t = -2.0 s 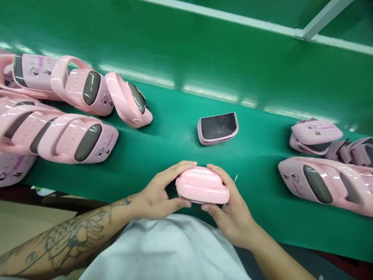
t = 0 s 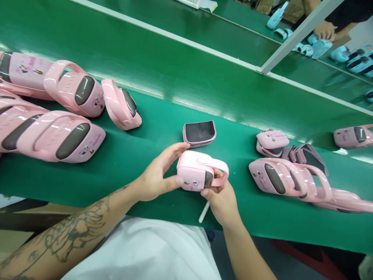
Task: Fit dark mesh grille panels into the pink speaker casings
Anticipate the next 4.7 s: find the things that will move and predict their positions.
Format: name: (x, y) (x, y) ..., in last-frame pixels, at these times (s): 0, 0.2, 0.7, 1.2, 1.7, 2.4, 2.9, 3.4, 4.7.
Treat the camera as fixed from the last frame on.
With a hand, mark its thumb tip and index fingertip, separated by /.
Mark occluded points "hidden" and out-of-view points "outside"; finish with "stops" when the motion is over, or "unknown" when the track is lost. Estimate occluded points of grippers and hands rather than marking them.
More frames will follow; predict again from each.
pink speaker casing with handle: (198, 172) (194, 172) (180, 175) (176, 179) (174, 173) (171, 172) (162, 154) (159, 170) (173, 189)
left hand: (187, 181)/(191, 145) (187, 194)/(188, 150) (177, 200)/(180, 154) (179, 198)/(180, 160) (176, 203)/(176, 149) (174, 191)/(172, 147) (150, 158)/(155, 136) (129, 143)/(153, 150) (170, 212)/(179, 170)
right hand: (199, 190)/(202, 167) (198, 190)/(204, 161) (182, 188)/(188, 157) (180, 189)/(174, 162) (174, 190)/(171, 159) (165, 185)/(167, 157) (167, 174)/(183, 136) (147, 209)/(175, 159) (173, 218)/(176, 165)

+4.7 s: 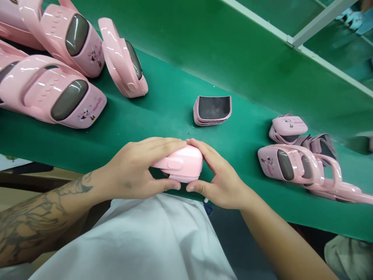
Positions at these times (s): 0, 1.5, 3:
pink speaker casing with handle: (182, 164) (179, 155) (169, 151)
left hand: (176, 185)/(190, 145) (179, 173)/(179, 137) (164, 164)/(174, 129)
right hand: (181, 191)/(186, 139) (185, 182)/(193, 134) (178, 166)/(181, 129)

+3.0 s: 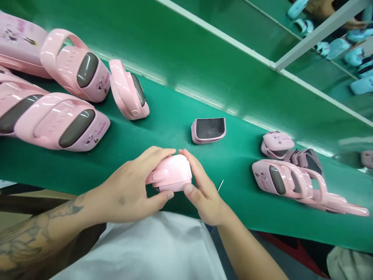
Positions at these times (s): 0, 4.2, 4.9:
pink speaker casing with handle: (173, 173) hidden (189, 169)

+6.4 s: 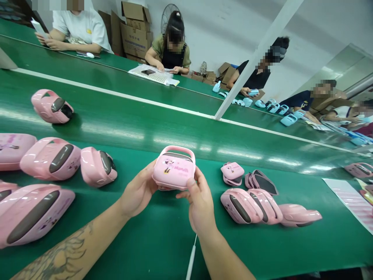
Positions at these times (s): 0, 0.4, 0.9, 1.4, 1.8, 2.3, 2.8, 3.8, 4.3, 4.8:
pink speaker casing with handle: hidden hidden hidden (127, 225) (123, 253) (120, 253) (79, 257) (185, 137) (198, 135) (208, 144)
pink speaker casing with handle: (52, 107) (52, 107) (52, 107) (52, 107) (52, 107) (52, 107) (52, 107) (52, 107) (87, 115) (113, 106)
left hand: (158, 165)/(173, 157) (152, 191)/(161, 155) (162, 209)/(161, 160) (159, 253)/(160, 194) outside/(152, 215) outside/(149, 224) (122, 249)/(137, 208) (160, 201)/(164, 181) (97, 107)/(88, 107) (111, 102)/(105, 105)
right hand: (189, 178)/(190, 164) (175, 201)/(187, 170) (172, 202)/(190, 170) (174, 238)/(183, 193) (151, 265)/(149, 225) (140, 272)/(140, 230) (143, 263)/(162, 206) (191, 128)/(193, 134) (201, 135)/(206, 132) (185, 171)/(185, 175)

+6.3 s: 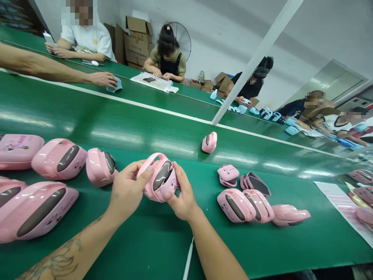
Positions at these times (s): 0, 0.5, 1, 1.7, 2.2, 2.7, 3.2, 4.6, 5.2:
pink speaker casing with handle: (159, 179) (165, 181) (157, 190) (157, 191) (158, 193) (158, 193) (157, 194) (149, 251) (154, 262)
pink-edged dark mesh grille panel: (168, 185) (166, 190) (164, 195) (163, 198) (164, 198) (164, 199) (164, 200) (156, 264) (154, 276)
left hand: (154, 165)/(153, 169) (173, 197)/(161, 160) (166, 192)/(162, 167) (170, 196)/(162, 171) (170, 195)/(161, 171) (170, 195)/(163, 172) (169, 193)/(162, 172) (167, 248)/(156, 212) outside/(142, 226)
right hand: (162, 197)/(172, 164) (186, 181)/(158, 176) (152, 219)/(171, 173) (156, 215)/(169, 175) (159, 215)/(169, 176) (159, 215)/(169, 176) (152, 225)/(170, 175) outside/(160, 237) outside/(166, 237)

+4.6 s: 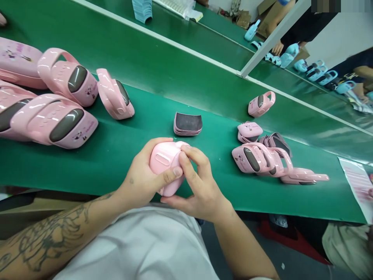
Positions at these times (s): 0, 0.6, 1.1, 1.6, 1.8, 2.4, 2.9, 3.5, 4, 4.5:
pink speaker casing with handle: (167, 166) (172, 176) (164, 170) (167, 159) (172, 150) (162, 146) (170, 147) (188, 151) (218, 76) (220, 83)
pink-edged dark mesh grille panel: (174, 176) (173, 182) (164, 183) (161, 176) (160, 173) (154, 160) (168, 164) (196, 164) (212, 77) (214, 87)
left hand: (185, 167)/(172, 142) (157, 198)/(158, 148) (159, 185)/(159, 154) (124, 148)/(165, 146) (117, 135)/(161, 135) (150, 124)/(167, 136) (145, 129)/(167, 132) (194, 181)/(179, 128) (186, 161)/(191, 156) (185, 171)/(190, 171)
right hand: (161, 198)/(181, 151) (188, 192)/(181, 163) (171, 188)/(181, 157) (207, 169)/(181, 148) (215, 154)/(183, 135) (153, 180)/(184, 126) (176, 161)/(193, 132) (207, 157)/(190, 143) (216, 77)/(229, 76) (245, 123)/(249, 117)

